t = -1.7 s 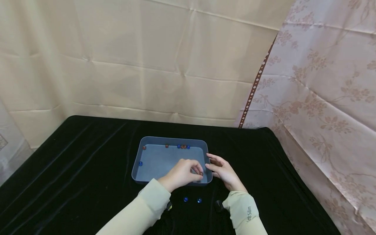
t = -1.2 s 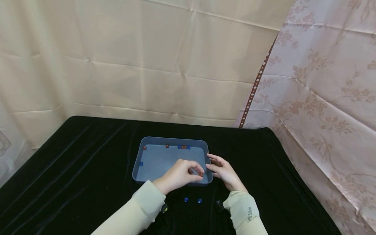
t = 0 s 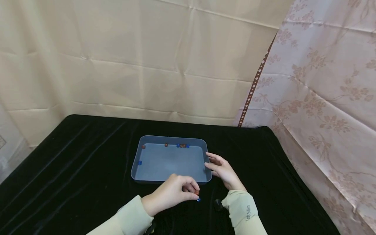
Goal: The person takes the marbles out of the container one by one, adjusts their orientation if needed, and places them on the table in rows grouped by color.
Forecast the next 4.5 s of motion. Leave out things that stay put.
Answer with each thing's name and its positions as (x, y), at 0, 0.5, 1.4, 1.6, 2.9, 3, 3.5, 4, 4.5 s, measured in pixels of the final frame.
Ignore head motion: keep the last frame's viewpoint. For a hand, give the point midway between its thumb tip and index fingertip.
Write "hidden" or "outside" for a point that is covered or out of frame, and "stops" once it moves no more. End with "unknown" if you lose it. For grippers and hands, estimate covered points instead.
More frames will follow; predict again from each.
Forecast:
amber glass marble: (197, 193) (198, 202) (199, 208) stops
left hand: (200, 194) (200, 203) (201, 211) (201, 211) (200, 212) (200, 212) (197, 198) (191, 184) (183, 189)

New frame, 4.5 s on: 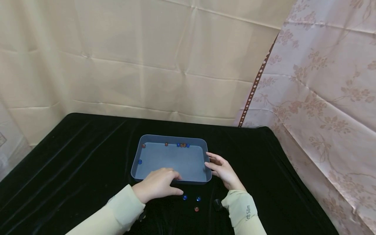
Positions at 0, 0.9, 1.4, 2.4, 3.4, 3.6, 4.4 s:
left hand: (183, 188) (176, 181) (172, 177) (160, 170) (149, 162) (146, 161) (144, 164)

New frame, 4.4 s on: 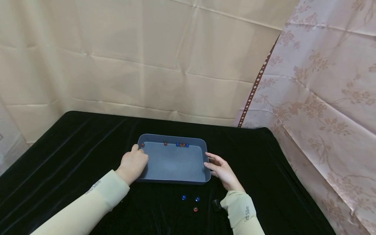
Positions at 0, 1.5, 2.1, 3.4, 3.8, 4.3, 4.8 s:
blue glass marble: hidden hidden hidden (167, 180) (169, 189) (170, 193) (173, 194)
left hand: (143, 163) (153, 162) (159, 163) (171, 183) (172, 191) (172, 195) (175, 197)

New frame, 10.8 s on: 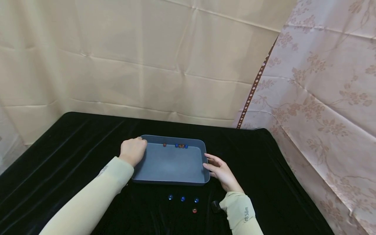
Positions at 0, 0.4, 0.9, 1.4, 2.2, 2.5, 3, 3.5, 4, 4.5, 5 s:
amber glass marble: hidden hidden hidden hidden hidden hidden hidden hidden (175, 166) (179, 177) (182, 188)
left hand: (143, 149) (143, 149) (144, 148) (147, 149) (159, 149) (163, 150) (169, 155) (174, 161) (177, 168) (182, 180) (184, 190)

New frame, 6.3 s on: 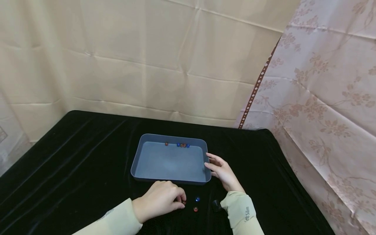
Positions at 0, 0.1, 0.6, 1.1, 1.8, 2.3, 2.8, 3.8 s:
left hand: (186, 205) (185, 206) (186, 208) (186, 208) (190, 194) (191, 169) (184, 148) (175, 131)

